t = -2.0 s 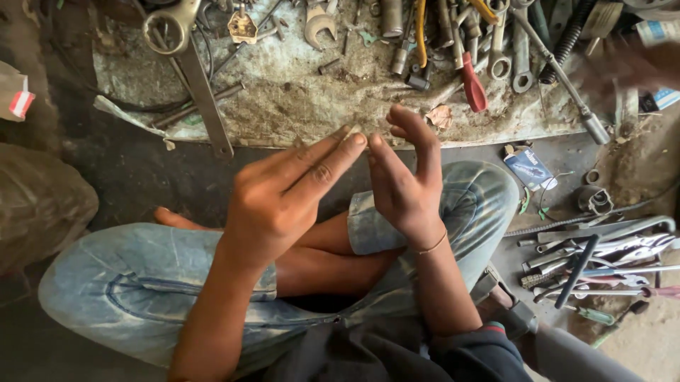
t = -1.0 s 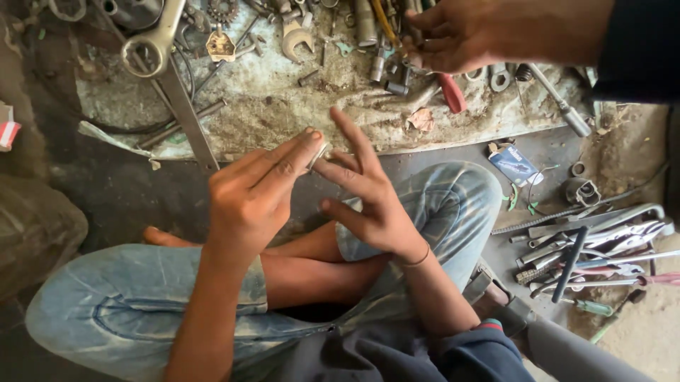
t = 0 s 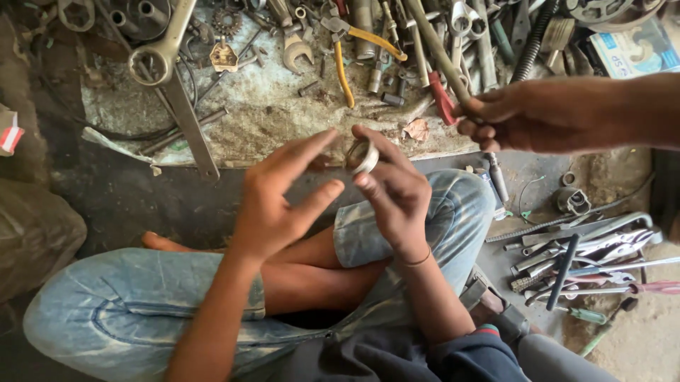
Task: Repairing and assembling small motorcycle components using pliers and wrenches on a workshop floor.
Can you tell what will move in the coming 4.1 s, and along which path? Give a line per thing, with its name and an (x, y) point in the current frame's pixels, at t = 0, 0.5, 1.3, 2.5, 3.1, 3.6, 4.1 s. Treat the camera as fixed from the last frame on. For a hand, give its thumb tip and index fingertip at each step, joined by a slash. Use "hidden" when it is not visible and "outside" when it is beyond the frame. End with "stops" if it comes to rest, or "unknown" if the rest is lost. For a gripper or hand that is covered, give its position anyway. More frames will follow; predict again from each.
small metal bearing ring: (362, 157) (320, 180) (302, 177) (326, 192) (337, 177) (326, 182) (318, 165)
left hand: (336, 181)/(333, 131) (329, 196)/(338, 173) (335, 175)/(316, 153) (334, 213)/(354, 176) (335, 184)/(335, 157) (333, 186)/(340, 135) (336, 172)/(321, 123)
right hand: (357, 178)/(353, 166) (319, 209)/(332, 188) (310, 225)/(298, 185) (353, 186)/(332, 186) (336, 185)/(335, 174) (389, 184)/(366, 158) (352, 175)/(345, 138)

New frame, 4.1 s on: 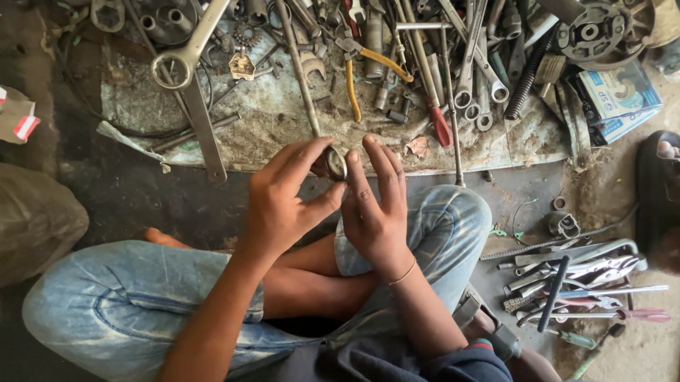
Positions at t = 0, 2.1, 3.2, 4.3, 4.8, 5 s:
small metal bearing ring: (335, 164) (511, 221) (609, 285) stops
long red-handled screwdriver: (429, 87) (429, 87) (425, 85) (311, 96) (275, 142) (259, 163)
left hand: (339, 183)/(328, 137) (237, 163)/(243, 132) (323, 156)/(317, 123) (311, 142)/(305, 123) (392, 126)/(394, 133) (387, 126)/(391, 137)
right hand: (353, 187)/(349, 152) (523, 234)/(544, 227) (406, 119)/(415, 127) (318, 185)/(319, 183) unknown

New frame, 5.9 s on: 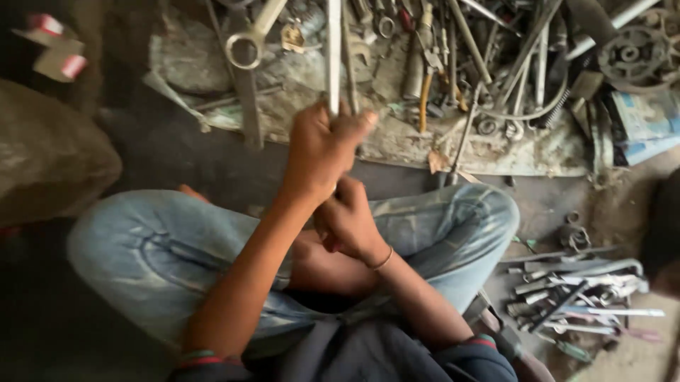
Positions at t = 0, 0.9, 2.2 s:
long red-handled screwdriver: (334, 101) (477, 180) outside
left hand: (372, 119)/(344, 137) (431, 217)/(416, 240) (576, 304)/(570, 293)
right hand: (313, 192)/(312, 203) (510, 132)/(494, 168) (426, 129)/(387, 148)

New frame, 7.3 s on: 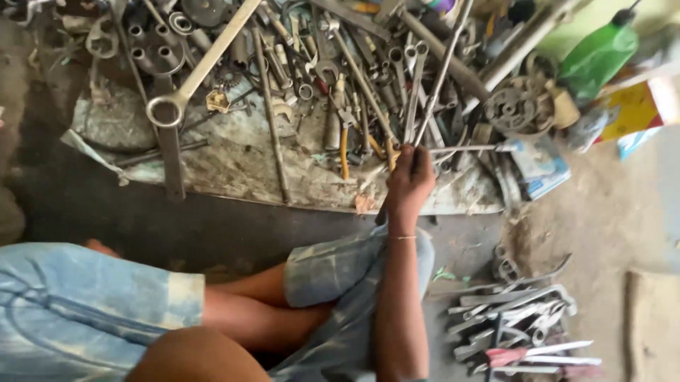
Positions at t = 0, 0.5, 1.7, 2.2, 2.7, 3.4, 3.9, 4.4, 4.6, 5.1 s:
long steel T-handle socket wrench: (438, 85) (413, 113) (373, 285) (267, 306) (236, 280) (237, 276) (338, 249) (411, 253) (423, 223) (298, 231)
right hand: (408, 148)/(401, 152) (401, 161)/(398, 168) (277, 278)/(280, 274) (372, 234)/(395, 249) (385, 324)/(394, 324) (393, 283)/(411, 281) (527, 242)/(491, 247) (386, 223)/(377, 219) (392, 225)/(383, 200) (404, 273)/(361, 217)

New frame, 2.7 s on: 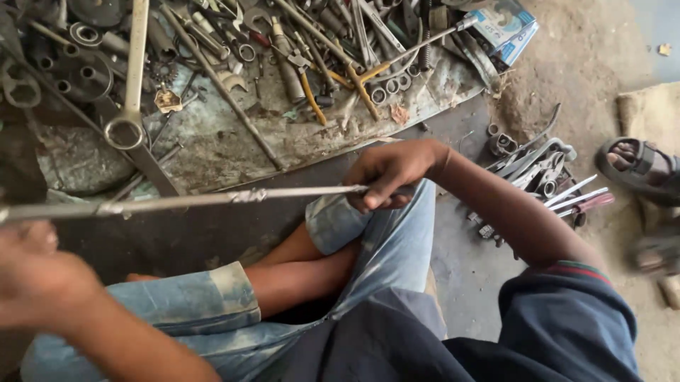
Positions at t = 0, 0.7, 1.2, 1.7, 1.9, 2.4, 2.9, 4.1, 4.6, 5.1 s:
long steel T-handle socket wrench: (191, 201) (161, 181) (264, 139) (343, 111) (340, 58) (169, 105) (232, 150) (203, 175) (619, 213) (557, 190)
right hand: (366, 210)/(377, 211) (366, 171)/(382, 162) (489, 88)/(455, 105) (342, 108)/(332, 108) (345, 99)/(331, 80) (360, 127)/(305, 94) (406, 149)/(378, 145) (338, 245)/(324, 278) (538, 234)/(522, 236) (498, 227)/(509, 238)

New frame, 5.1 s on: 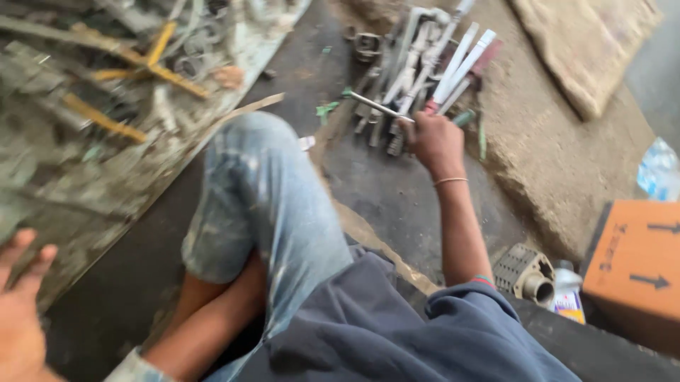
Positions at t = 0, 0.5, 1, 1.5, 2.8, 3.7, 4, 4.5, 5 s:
long steel T-handle socket wrench: (430, 62) (316, 122) stops
yellow-handled circlip pliers: (69, 90) (69, 90) (35, 85) (17, 163) (105, 161) (67, 173) (25, 175) (28, 174) (48, 179)
left hand: outside outside outside outside/(44, 210) (99, 205)/(116, 216) (46, 216)/(62, 213) (0, 230)/(28, 224) (15, 235)/outside outside
right hand: (402, 125)/(418, 130) (161, 119)/(185, 102) (87, 88)/(111, 107) (42, 178)/(68, 191) (87, 123)/(95, 149) (52, 155)/(47, 170) (52, 189)/(65, 198) (56, 192)/(54, 195) (65, 186)/(60, 189)

